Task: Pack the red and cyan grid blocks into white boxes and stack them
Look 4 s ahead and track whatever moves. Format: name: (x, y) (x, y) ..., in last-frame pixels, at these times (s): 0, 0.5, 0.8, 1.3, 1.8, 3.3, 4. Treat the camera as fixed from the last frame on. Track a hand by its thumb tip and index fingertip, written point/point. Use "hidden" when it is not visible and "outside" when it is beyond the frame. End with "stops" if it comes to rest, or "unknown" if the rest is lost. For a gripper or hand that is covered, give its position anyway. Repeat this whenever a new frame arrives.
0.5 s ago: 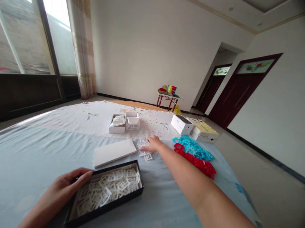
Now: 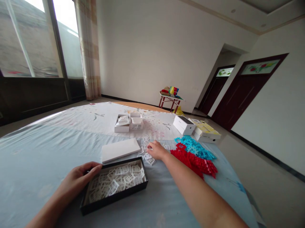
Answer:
bunch of white grid pieces: (147, 151) (147, 153) (153, 147) (114, 179) hidden hidden hidden
few white grid pieces: hidden hidden hidden (163, 155) (163, 155) (162, 158) (126, 172)
right hand: (147, 150)/(147, 149) (143, 161)/(146, 152) (147, 149)/(151, 146) (122, 163)/(119, 159) (167, 147)/(162, 142) (160, 162)/(158, 157) (142, 156)/(141, 151)

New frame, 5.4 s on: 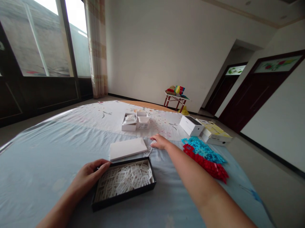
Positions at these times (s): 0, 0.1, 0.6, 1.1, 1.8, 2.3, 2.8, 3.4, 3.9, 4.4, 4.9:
black box: (124, 182) (125, 184) (127, 191) (132, 193) (134, 200) (138, 205) (141, 206) (165, 209) (176, 206) (177, 198) (178, 196)
left hand: (112, 163)/(112, 166) (112, 163)/(113, 166) (112, 163)/(114, 164) (112, 165)/(114, 164) (111, 165)/(113, 164) (114, 166)/(115, 165) (116, 167)/(116, 166) (117, 161)/(115, 159) (147, 174)/(147, 172) (135, 185)/(134, 182) (139, 182)/(137, 181)
right hand: (152, 147)/(150, 140) (153, 148)/(151, 144) (150, 145)/(149, 140) (148, 152)/(149, 146) (155, 170)/(153, 161) (163, 161)/(158, 155) (158, 163)/(152, 155) (159, 161)/(154, 163) stops

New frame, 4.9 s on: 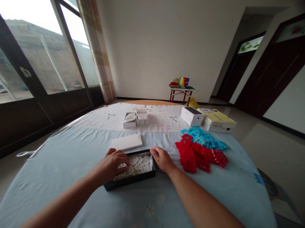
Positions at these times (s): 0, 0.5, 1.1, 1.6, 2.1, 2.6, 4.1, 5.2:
black box: (133, 169) (126, 169) (129, 175) (129, 175) (129, 175) (128, 179) (174, 117) (177, 121)
flat white lid: (126, 142) (126, 142) (128, 136) (133, 163) (134, 163) (132, 164) (177, 112) (179, 117)
left hand: (131, 168)/(131, 168) (124, 144)/(125, 142) (123, 146)/(120, 134) (124, 178)/(127, 153) (124, 179)/(127, 154) (123, 168)/(124, 149) (113, 150)/(116, 152) unknown
right hand: (151, 150)/(148, 152) (144, 162)/(147, 149) (153, 148)/(153, 145) (154, 146)/(154, 145) (154, 147)/(153, 145) (148, 155)/(148, 146) (175, 119)/(183, 115) (146, 160)/(145, 155)

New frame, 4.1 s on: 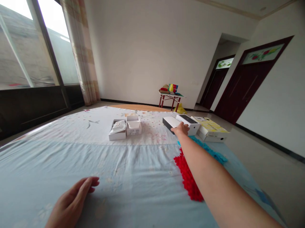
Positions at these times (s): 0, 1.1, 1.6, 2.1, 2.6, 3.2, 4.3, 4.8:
white box: (133, 125) (133, 125) (133, 125) (133, 125) (147, 127) (147, 129) (141, 185) (145, 170)
translucent plastic tray insert: hidden hidden hidden hidden hidden (146, 127) (141, 182) (145, 168)
right hand: (172, 129)/(180, 124) (143, 189)/(140, 181) (140, 160)/(138, 155) (139, 137)/(137, 133) (141, 142)/(139, 140) (146, 132)/(144, 132) (154, 183)/(150, 179) (122, 205)/(118, 194)

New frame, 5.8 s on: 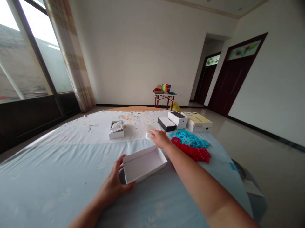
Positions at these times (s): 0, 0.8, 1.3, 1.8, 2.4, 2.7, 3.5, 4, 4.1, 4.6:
white box: (144, 165) (146, 173) (146, 173) (144, 174) (145, 174) (145, 174) (146, 173) (146, 174) (147, 174) (147, 179)
stack of red grid blocks: hidden (189, 163) (189, 163) (189, 163) (186, 164) (186, 164) (182, 165) (180, 167) (179, 160) (137, 177)
left hand: (132, 181)/(125, 157) (131, 187)/(127, 159) (130, 189)/(128, 158) (129, 189)/(126, 159) (130, 189)/(126, 159) (130, 189)/(127, 159) (131, 189)/(127, 160) (131, 190)/(127, 159) (131, 191)/(127, 160) (131, 195)/(127, 161)
right hand: (152, 136)/(149, 132) (178, 152)/(177, 146) (174, 165)/(172, 150) (180, 168)/(178, 146) (181, 170)/(174, 153) (181, 170)/(174, 152) (180, 174)/(176, 162) (180, 172)/(174, 161) (178, 165)/(174, 153) (136, 185)/(135, 167)

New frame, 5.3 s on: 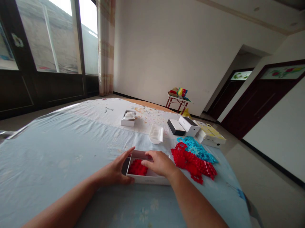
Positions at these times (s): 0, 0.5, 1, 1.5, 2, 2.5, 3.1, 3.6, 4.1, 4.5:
stack of red grid blocks: (180, 157) (180, 157) (180, 157) (180, 155) (180, 155) (181, 154) (182, 159) (182, 156) (155, 168) (152, 168)
left hand: (130, 181)/(134, 148) (129, 180)/(134, 148) (131, 176)/(134, 148) (131, 176)/(132, 147) (130, 175)/(133, 147) (131, 174)/(133, 147) (131, 175)/(133, 148) stops
right hand: (143, 164)/(144, 155) (138, 167)/(136, 168) (144, 162)/(143, 155) (180, 160)/(180, 147) (179, 162)/(175, 152) (180, 159)/(179, 147) (181, 166)/(178, 153) (181, 160)/(180, 150) (155, 173)/(152, 160) (151, 173)/(148, 165)

